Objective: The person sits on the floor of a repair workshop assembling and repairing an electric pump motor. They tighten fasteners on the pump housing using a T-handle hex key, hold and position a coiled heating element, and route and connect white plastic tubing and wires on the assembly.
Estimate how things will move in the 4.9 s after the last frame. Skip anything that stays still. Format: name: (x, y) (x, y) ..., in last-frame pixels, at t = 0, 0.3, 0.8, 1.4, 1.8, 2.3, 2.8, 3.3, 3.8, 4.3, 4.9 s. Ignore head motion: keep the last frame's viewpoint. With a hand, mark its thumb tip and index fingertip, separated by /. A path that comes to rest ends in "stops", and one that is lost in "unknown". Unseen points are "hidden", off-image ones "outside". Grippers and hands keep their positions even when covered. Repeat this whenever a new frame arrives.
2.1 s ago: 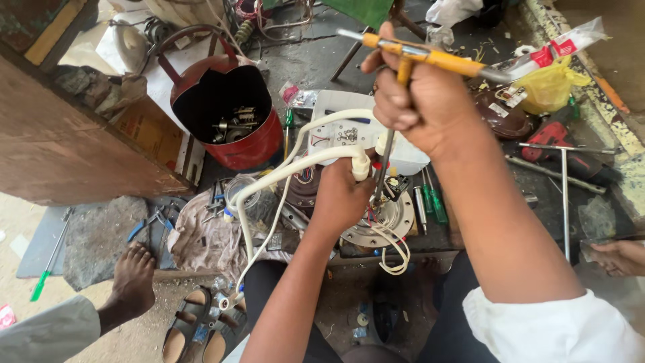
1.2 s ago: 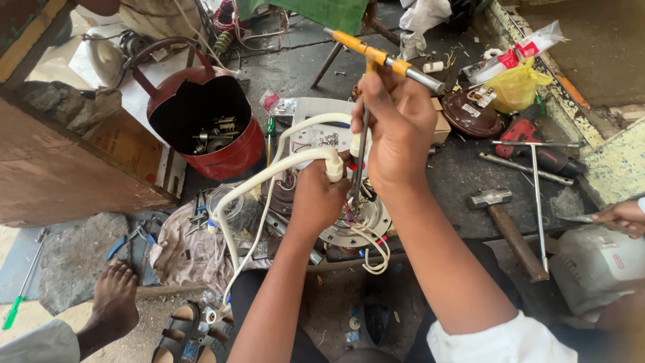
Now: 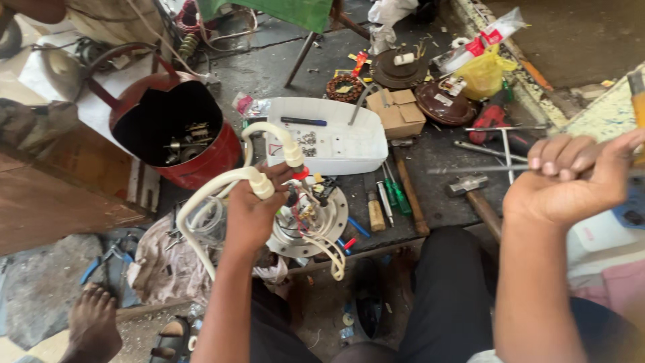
yellow T-handle socket wrench: (564, 166) (494, 185) (485, 206) (363, 266) (351, 267) (357, 266) (356, 261) (357, 258) (359, 257) (363, 253) (401, 239)
round metal flange assembly with white hoses: (302, 214) (312, 208) (308, 215) (319, 223) (323, 226) (330, 216) (324, 217) (327, 214) (329, 210) stops
left hand: (285, 195)/(287, 179) (293, 192)/(289, 185) (285, 198)/(281, 191) (319, 202)/(307, 193) (317, 239)/(304, 233) (336, 231)/(331, 213) (334, 230)/(327, 214) (334, 220)/(329, 215) (340, 218)/(336, 211) (348, 222)/(343, 218) (355, 229)/(346, 223)
right hand: outside/(581, 175) (562, 170)/(518, 184) (530, 192)/(495, 198) (342, 234)/(346, 213) (346, 230)/(344, 218) (352, 230)/(355, 214) (348, 227)/(351, 215) (350, 223)/(352, 214) (350, 221)/(350, 213) (350, 230)/(352, 210) (398, 210)/(398, 205)

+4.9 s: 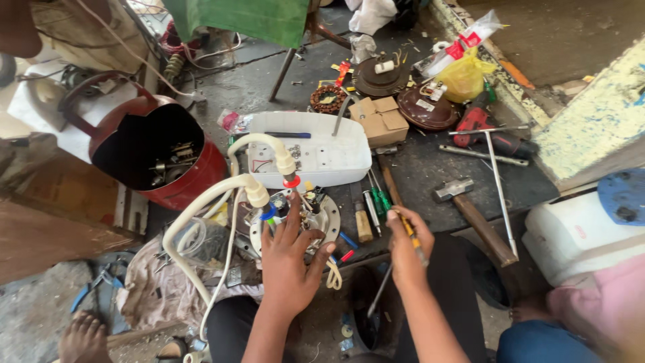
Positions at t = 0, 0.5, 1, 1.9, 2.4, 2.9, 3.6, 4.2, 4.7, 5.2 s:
yellow T-handle socket wrench: (400, 254) (408, 248) (366, 246) (364, 246) (403, 232) (401, 225) (506, 90) (390, 208) (388, 215) (374, 224)
round metal flange assembly with white hoses: (298, 224) (302, 223) (312, 224) (319, 223) (317, 223) (319, 221) (318, 223) (321, 227) stops
left hand: (331, 245)/(318, 238) (318, 253)/(319, 235) (321, 255)/(326, 235) (311, 205)/(293, 191) (304, 214)/(301, 208) (306, 211)/(302, 200) (306, 210)/(299, 201) (312, 209)/(295, 197) (306, 214)/(289, 194) (299, 216)/(287, 193)
right hand: (392, 215)/(393, 208) (405, 216)/(411, 202) (343, 220)/(360, 197) (353, 214)/(359, 198) (386, 226)/(375, 220) (384, 250)/(377, 227) (474, 157)/(456, 145) (426, 255)/(417, 237) (439, 266)/(429, 242) (422, 269)/(412, 249)

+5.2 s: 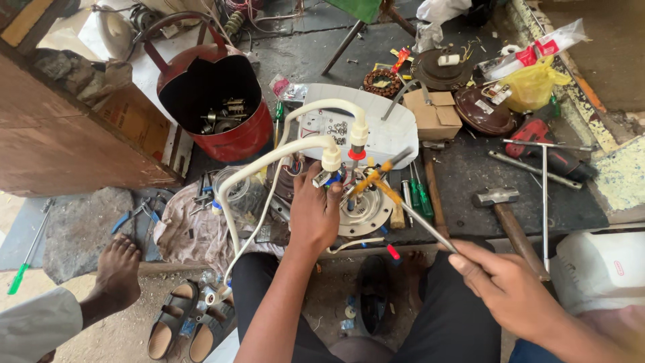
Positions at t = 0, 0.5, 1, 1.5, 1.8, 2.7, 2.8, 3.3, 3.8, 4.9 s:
yellow T-handle socket wrench: (411, 212) (438, 193) (486, 199) (426, 219) (422, 228) (483, 200) (503, 194) (483, 201) (461, 190) (446, 179)
left hand: (339, 183)/(328, 161) (341, 183)/(323, 161) (342, 182)/(324, 161) (343, 182)/(322, 162) (342, 182)/(321, 160) (347, 182)/(322, 161) (346, 180)/(325, 160) (343, 185)/(324, 165) (342, 187)/(325, 197) (359, 169)/(343, 160)
right hand: (455, 267)/(446, 246) (477, 256)/(463, 235) (492, 263)/(480, 234) (462, 274)/(459, 252) (467, 283)/(463, 258) (490, 266)/(480, 248) (493, 262)/(482, 250) (465, 245)/(469, 233) (461, 211)/(472, 191) (371, 254)/(374, 241)

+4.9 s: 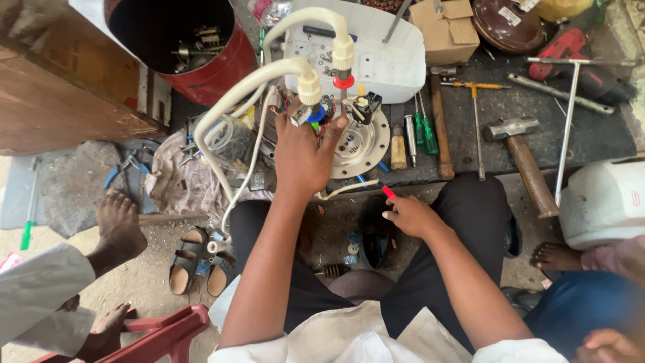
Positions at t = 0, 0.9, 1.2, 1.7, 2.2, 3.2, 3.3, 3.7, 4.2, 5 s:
round metal flange assembly with white hoses: (348, 139) (349, 142) (349, 139) (353, 139) (360, 135) (371, 148) (364, 152) (300, 135) (266, 136) (170, 216)
left hand: (352, 109)/(332, 98) (353, 120)/(334, 113) (353, 119)/(321, 94) (360, 116)/(322, 91) (368, 116)/(321, 91) (368, 128)/(333, 102) (356, 127)/(333, 101) (298, 108)/(272, 89) (261, 112)/(237, 95) (178, 194)/(171, 170)
right hand: (373, 211)/(377, 196) (360, 208)/(367, 194) (358, 207)/(365, 194) (361, 205)/(369, 193) (361, 205)/(368, 192) (352, 243)/(351, 235) (355, 244)/(351, 236) (353, 225)/(350, 217) (353, 238)/(351, 235) (323, 309)/(317, 303)

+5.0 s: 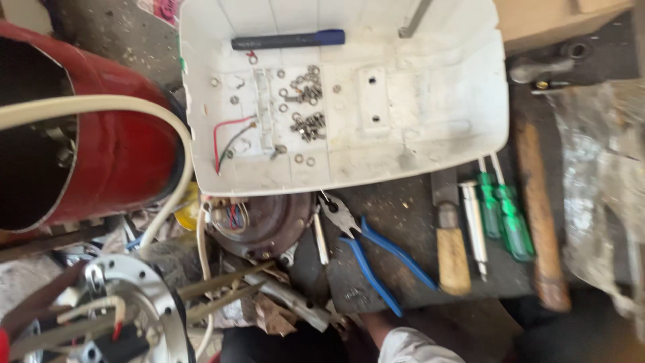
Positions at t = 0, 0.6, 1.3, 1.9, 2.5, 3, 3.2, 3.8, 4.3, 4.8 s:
round metal flange assembly with white hoses: (116, 318) (146, 254) (234, 149) (346, 116) (336, 112) (347, 111) stops
coiled heating element: hidden hidden (365, 218) (531, 140) (469, 151) (476, 151) (475, 148) (466, 127) (473, 121) (468, 115)
left hand: (120, 284)/(104, 248) (156, 225)/(145, 201) (221, 134)/(207, 121) (345, 83)/(329, 67) (328, 93)/(303, 80) (336, 96)/(315, 85) (338, 98)/(316, 82) (335, 99)/(312, 86) stops
right hand: (355, 306)/(349, 296) (365, 286)/(358, 280) (375, 216)/(363, 201) (492, 98)/(488, 74) (454, 115)/(431, 100) (459, 111)/(423, 95) (460, 107)/(426, 92) (460, 94)/(451, 67) (462, 91)/(442, 83) (458, 94)/(442, 75)

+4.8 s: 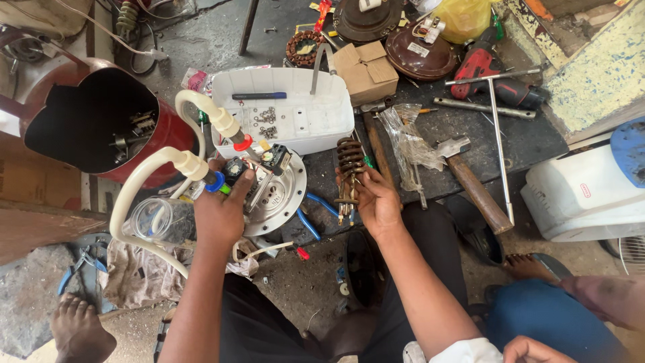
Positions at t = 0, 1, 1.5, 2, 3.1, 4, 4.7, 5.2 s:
coiled heating element: (349, 176) (351, 178) (351, 180) (359, 186) (368, 193) (366, 191) (363, 202) (360, 197)
right hand: (364, 171)/(351, 157) (367, 170)/(357, 160) (367, 171)/(358, 159) (379, 161)/(356, 161) (388, 161)/(349, 168) (388, 159)/(349, 170) (387, 157)/(348, 180) (383, 161)/(349, 165)

